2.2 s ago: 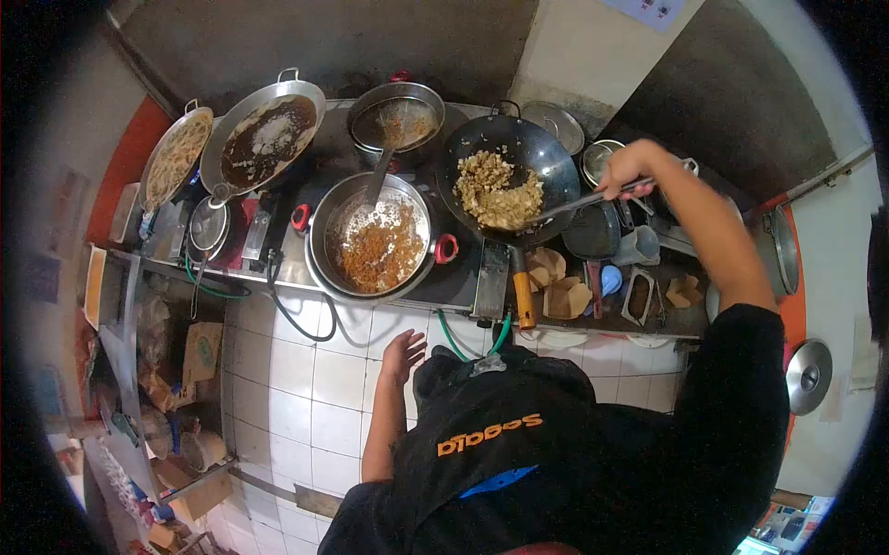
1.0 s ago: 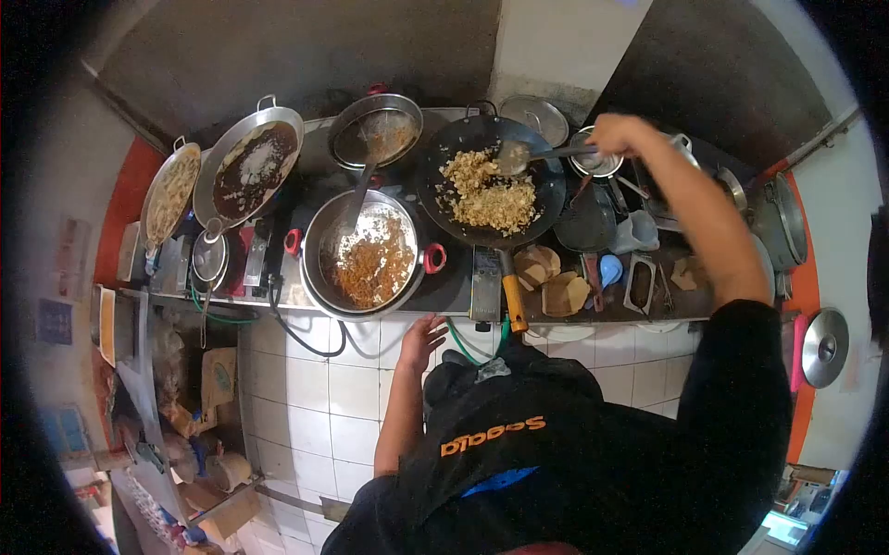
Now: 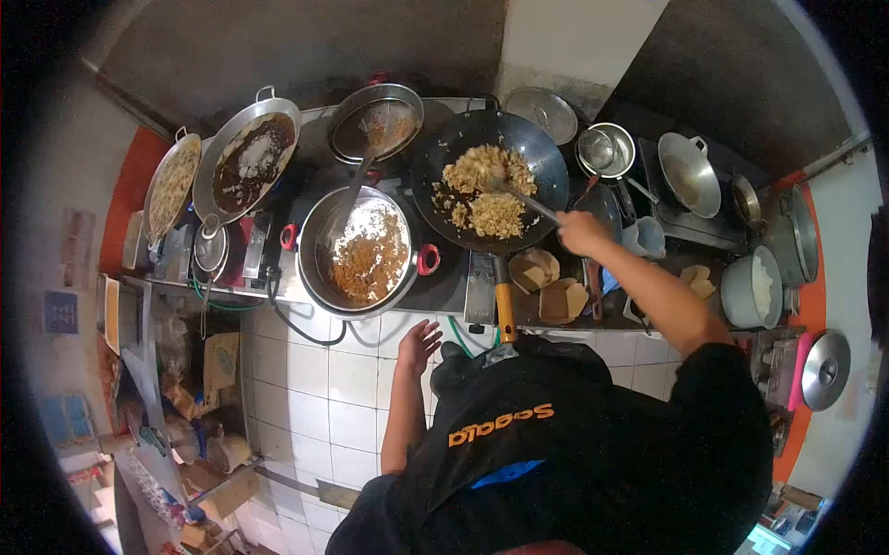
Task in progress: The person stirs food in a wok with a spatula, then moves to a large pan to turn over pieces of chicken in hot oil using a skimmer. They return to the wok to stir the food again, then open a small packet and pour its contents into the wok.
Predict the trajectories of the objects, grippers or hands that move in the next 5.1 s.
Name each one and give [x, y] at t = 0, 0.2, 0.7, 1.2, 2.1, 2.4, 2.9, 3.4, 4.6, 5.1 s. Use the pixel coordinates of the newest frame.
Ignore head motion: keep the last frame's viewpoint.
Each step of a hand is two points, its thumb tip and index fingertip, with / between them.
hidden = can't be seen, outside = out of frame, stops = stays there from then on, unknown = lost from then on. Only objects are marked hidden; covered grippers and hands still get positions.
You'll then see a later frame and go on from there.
long metal spatula: [535, 205] [543, 206] [552, 146] [550, 103] [552, 125] [577, 178] [522, 212] [535, 214] [576, 143] [542, 173]
left hand: [419, 326]/[428, 321] [426, 322]/[434, 318] [415, 325]/[424, 320] [411, 338]/[418, 331] [413, 342]/[420, 335] [406, 336]/[414, 330] [394, 345]/[404, 339] [399, 331]/[408, 326] [386, 361]/[394, 355] [403, 362]/[410, 356]
right hand: [561, 235]/[558, 225] [594, 218]/[583, 212] [589, 136]/[579, 130] [580, 86]/[572, 81] [590, 106]/[582, 107] [619, 163]/[616, 164] [551, 238]/[552, 237] [554, 240]/[559, 240] [613, 138]/[620, 133] [578, 183]/[580, 186]

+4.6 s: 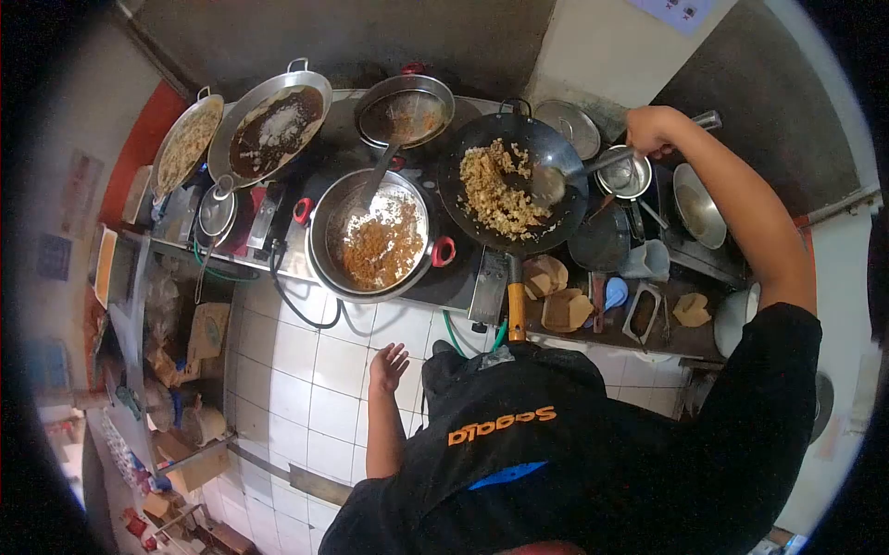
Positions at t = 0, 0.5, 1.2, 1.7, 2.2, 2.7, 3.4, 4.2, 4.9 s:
long metal spatula: [608, 158] [566, 184] [567, 219] [578, 172] [562, 145] [617, 187] [565, 231] [556, 200] [497, 255]
left hand: [386, 349]/[393, 344] [403, 352]/[409, 347] [392, 334]/[398, 329] [421, 317]/[429, 313] [425, 335]/[432, 331] [404, 348]/[410, 343] [379, 336]/[389, 333] [370, 394]/[377, 388] [362, 459]/[361, 456]
right hand: [643, 158]/[650, 155] [602, 197]/[603, 199] [602, 242]/[605, 240] [621, 178]/[627, 176] [606, 144]/[596, 139] [649, 179]/[657, 179] [581, 252]/[587, 251] [584, 241]/[588, 240] [471, 297]/[499, 279]

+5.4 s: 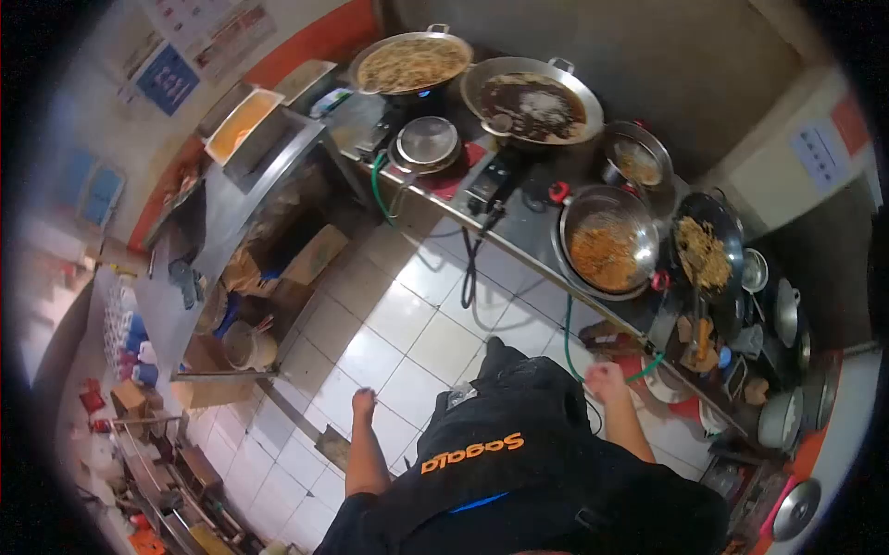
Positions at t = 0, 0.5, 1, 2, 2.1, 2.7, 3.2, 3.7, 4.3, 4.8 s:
round mesh skimmer: [425, 143] [425, 143] [418, 100] [423, 74] [412, 73] [423, 65] [430, 50] [419, 41] [417, 49] [393, 44]
left hand: [372, 390]/[372, 387] [353, 357]/[355, 357] [321, 283]/[325, 289] [302, 249]/[306, 256] [300, 248]/[304, 255] [300, 248]/[305, 253] [305, 233]/[310, 238] [305, 242]/[310, 248] [307, 249]/[312, 255] [301, 237]/[308, 244]
right hand: [599, 361]/[596, 366] [399, 186]/[393, 199] [395, 144]/[397, 146] [404, 72]/[404, 71] [396, 75]/[396, 74] [408, 61]/[407, 62] [418, 48]/[416, 51] [402, 51]/[399, 54] [388, 65]/[392, 66] [367, 73]/[377, 68]

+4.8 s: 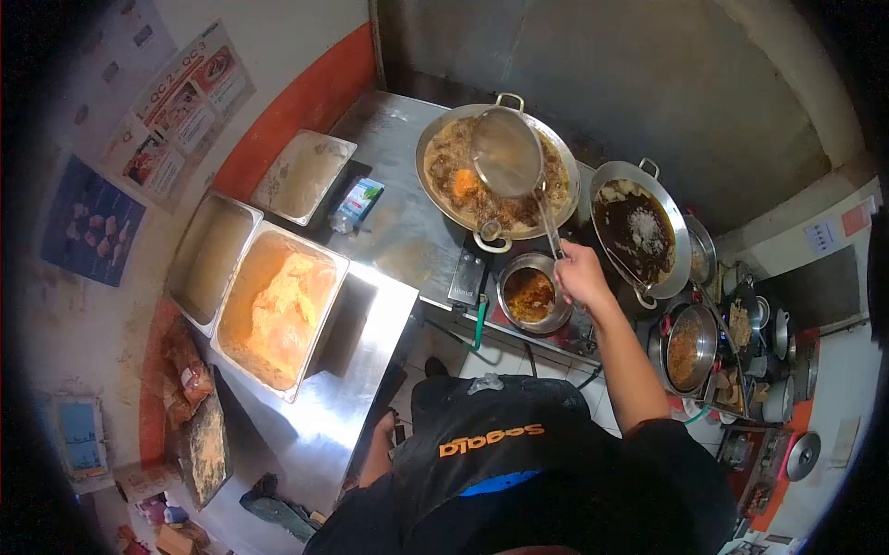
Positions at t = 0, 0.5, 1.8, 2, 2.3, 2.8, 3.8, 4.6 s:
round mesh skimmer: [508, 157] [564, 170] [520, 137] [514, 137] [515, 130] [534, 148] [554, 193] [514, 187]
left hand: [393, 408]/[399, 409] [390, 422]/[394, 422] [392, 423]/[387, 419] [392, 423]/[389, 420] [393, 424]/[392, 422] [387, 419]/[394, 419] [392, 415]/[399, 414] [377, 429]/[383, 428]
right hand: [560, 268]/[553, 244] [576, 219]/[574, 224] [579, 218]/[569, 205] [573, 213]/[569, 202] [569, 209]/[564, 202] [582, 221]/[576, 214] [573, 219]/[578, 222] [544, 219]/[546, 224]

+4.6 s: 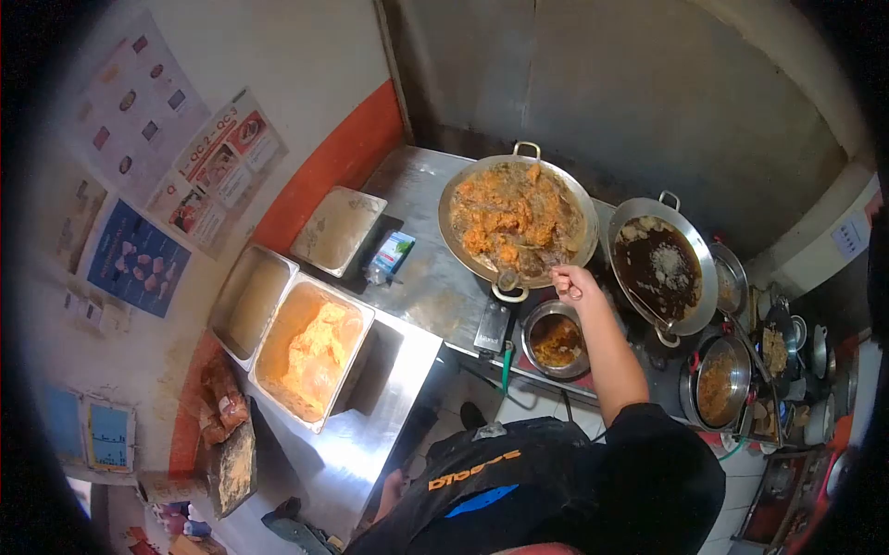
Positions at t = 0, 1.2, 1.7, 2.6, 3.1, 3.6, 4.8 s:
long metal spatula: hidden hidden hidden [772, 397] [772, 397] [766, 396] [813, 379]
round mesh skimmer: [531, 236] [587, 216] [587, 215] [570, 331] stops
left hand: [403, 467]/[410, 466] [430, 459]/[436, 460] [427, 450]/[431, 451] [508, 551]/[507, 546] outside/[534, 552] [584, 546]/[584, 542] [772, 445]/[769, 443]
right hand: [556, 266]/[558, 271] [627, 243]/[625, 250] [611, 291]/[609, 293] [587, 410]/[579, 409] [663, 498]/[660, 499] [770, 418]/[767, 420] [835, 390]/[836, 390]

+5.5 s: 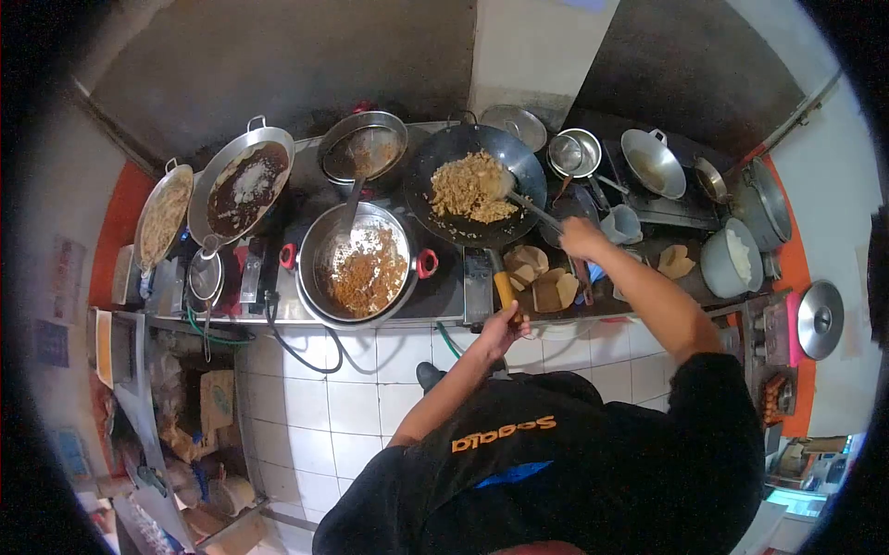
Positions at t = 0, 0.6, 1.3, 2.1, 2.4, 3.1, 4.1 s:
long metal spatula: [539, 212] [531, 231] [568, 178] [507, 132] [527, 125] [512, 211] [531, 233]
left hand: [513, 303]/[522, 311] [514, 292]/[516, 300] [505, 292]/[505, 303] [491, 293]/[492, 299] stops
right hand: [562, 243]/[568, 243] [563, 250]/[562, 247] [599, 165]/[609, 162] [557, 123]/[542, 117] [572, 93]/[552, 94] [548, 221]/[557, 226] [570, 244]/[571, 240]

